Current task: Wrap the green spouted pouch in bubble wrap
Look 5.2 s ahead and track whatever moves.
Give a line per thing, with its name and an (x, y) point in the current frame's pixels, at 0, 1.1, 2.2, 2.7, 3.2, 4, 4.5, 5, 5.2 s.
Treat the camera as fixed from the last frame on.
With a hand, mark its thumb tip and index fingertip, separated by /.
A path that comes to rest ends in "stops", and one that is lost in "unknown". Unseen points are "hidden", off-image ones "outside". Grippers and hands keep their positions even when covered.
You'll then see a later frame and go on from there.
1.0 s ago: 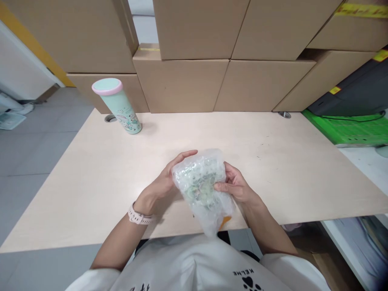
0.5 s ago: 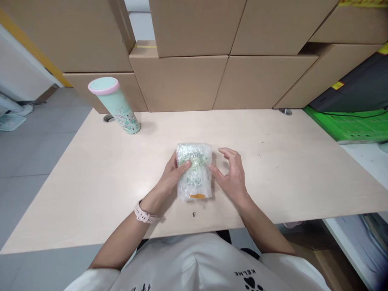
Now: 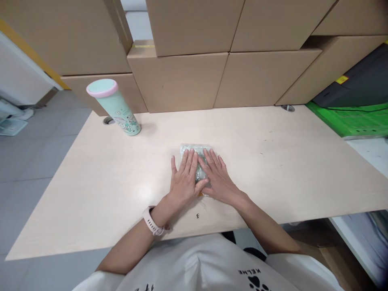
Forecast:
green spouted pouch: (198, 168) (196, 166) (206, 173) (202, 172) (201, 168) (203, 165) (195, 167) (199, 164) (200, 164)
clear bubble wrap sheet: (198, 168) (197, 170) (208, 173) (212, 156) (229, 149) (247, 156) (261, 156) (241, 158) (243, 160)
left hand: (208, 179)/(199, 152) (197, 167)/(186, 149) (199, 169)/(191, 148) (193, 168)/(188, 148) (191, 168)/(182, 149) (200, 177)/(193, 154) (195, 172)/(188, 158) (209, 188)/(203, 160) (200, 183)/(200, 158)
right hand: (199, 184)/(198, 155) (206, 165)/(211, 150) (223, 159)/(226, 140) (214, 173)/(211, 151) (252, 155)/(267, 132) (270, 159)/(294, 130) (299, 154)/(322, 127) (327, 160)/(337, 140) (227, 157)/(221, 153)

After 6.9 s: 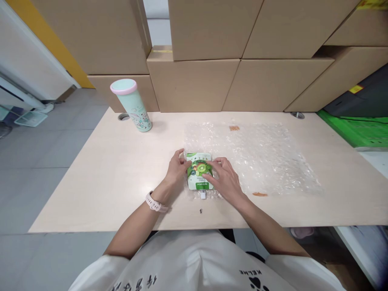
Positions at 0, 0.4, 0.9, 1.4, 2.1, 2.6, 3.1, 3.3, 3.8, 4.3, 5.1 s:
green spouted pouch: (199, 171) (202, 167) (211, 168) (213, 170) (215, 169) (212, 168) (209, 167) (209, 163) (208, 165) stops
clear bubble wrap sheet: (249, 159) (250, 159) (249, 158) (248, 159) (234, 157) (230, 157) (228, 157) (221, 154) (211, 154) (212, 155) (209, 156)
left hand: (192, 162)/(186, 150) (193, 155)/(190, 147) (213, 182)/(219, 176) (206, 173)/(209, 163) (209, 171)/(214, 167) (215, 184)/(222, 178) (201, 164)/(193, 150) (206, 170)/(199, 150) (214, 188)/(225, 167) (215, 187)/(226, 178) (210, 185)/(214, 187)
right hand: (205, 173)/(204, 163) (208, 169)/(202, 160) (216, 164)/(222, 176) (223, 163)/(223, 167) (214, 167)/(208, 167) (231, 160)/(228, 162) (217, 168)/(214, 164) (220, 163)/(205, 163) (215, 163)/(212, 177) (225, 167)/(236, 175) (218, 165)/(221, 167)

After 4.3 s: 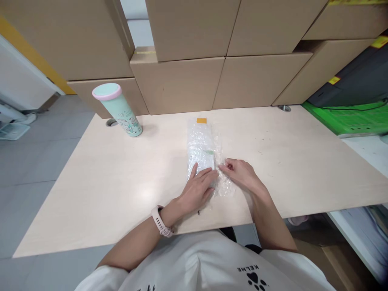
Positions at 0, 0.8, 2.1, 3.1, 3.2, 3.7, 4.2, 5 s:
green spouted pouch: (202, 167) (201, 168) (208, 182) (203, 171) stops
clear bubble wrap sheet: (206, 155) (202, 156) (209, 185) (203, 174) (203, 173) (202, 173) (200, 169) (216, 145)
left hand: (210, 187)/(221, 177) (206, 185)/(209, 187) (179, 159)/(194, 151) (202, 171)/(201, 151) (207, 177)/(201, 152) (208, 180)/(200, 153) (196, 166)/(190, 153) (185, 158)/(183, 152)
right hand: (219, 165)/(230, 172) (212, 164)/(215, 166) (219, 183)/(215, 168) (198, 183)/(201, 154) (198, 187)/(201, 155) (197, 190)/(198, 155) (202, 178)/(207, 160) (248, 152)/(235, 148)

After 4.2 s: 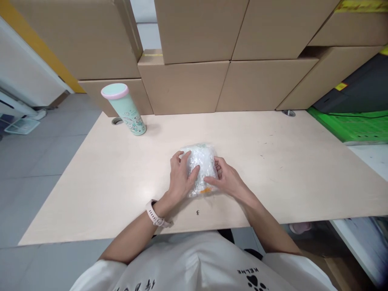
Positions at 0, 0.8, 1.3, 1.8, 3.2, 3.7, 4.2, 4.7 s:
green spouted pouch: (201, 168) (203, 170) (206, 167) (203, 169) (196, 175) (188, 185) (187, 186) (190, 182)
clear bubble wrap sheet: (201, 170) (218, 147) (250, 147) (242, 154) (231, 162) (230, 163) (232, 163) (238, 162)
left hand: (198, 166)/(192, 153) (187, 158)/(186, 152) (210, 183)/(208, 163) (203, 178)/(203, 164) (179, 155)/(173, 153) (175, 156)/(173, 152) (178, 155)/(176, 153) (183, 156)/(183, 150)
right hand: (203, 178)/(208, 161) (249, 154)/(237, 150) (287, 151)/(274, 133) unknown

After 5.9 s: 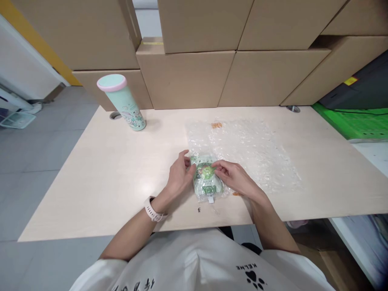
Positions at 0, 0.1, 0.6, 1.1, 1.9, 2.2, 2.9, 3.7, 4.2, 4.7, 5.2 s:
green spouted pouch: (206, 175) (205, 176) (209, 170) (209, 172) (220, 176) (225, 177) (219, 171) (216, 171) (221, 170) (216, 187) (214, 177)
clear bubble wrap sheet: (240, 158) (240, 158) (229, 157) (229, 159) (227, 160) (230, 162) (222, 158) (217, 156) (218, 151) (207, 169) (215, 181)
left hand: (197, 166)/(192, 152) (197, 164)/(190, 150) (211, 179)/(217, 167) (212, 182)/(218, 171) (217, 185)/(226, 170) (222, 194)/(232, 176) (226, 201)/(224, 177) (222, 201)/(228, 182) (223, 198)/(230, 179) (200, 166)/(203, 149) (202, 183)/(208, 152)
right hand: (215, 171)/(210, 170) (214, 169)/(208, 168) (214, 173)/(216, 182) (220, 169)/(222, 173) (226, 173)/(222, 178) (241, 159)/(237, 156) (239, 160)/(246, 166) (228, 166)/(222, 162) (223, 163)/(225, 160) (222, 183)/(212, 167) (223, 178)/(221, 163)

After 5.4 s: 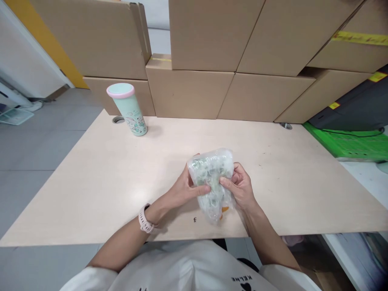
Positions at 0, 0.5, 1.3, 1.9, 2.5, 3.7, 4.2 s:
green spouted pouch: (211, 179) (200, 176) (201, 176) (206, 170) (201, 184) (183, 175) (199, 176)
clear bubble wrap sheet: (212, 183) (200, 178) (202, 177) (203, 150) (210, 165) (207, 166) (225, 167)
left hand: (210, 189)/(203, 157) (199, 170)/(192, 151) (194, 168)/(190, 152) (199, 171)/(187, 147) (202, 175)/(192, 156) (164, 153)/(158, 142) (195, 170)/(196, 159)
right hand: (220, 177)/(224, 173) (203, 185)/(203, 162) (221, 168)/(221, 164) (217, 172)/(229, 152) (226, 168)/(224, 157) (203, 184)/(198, 172) (231, 170)/(230, 179)

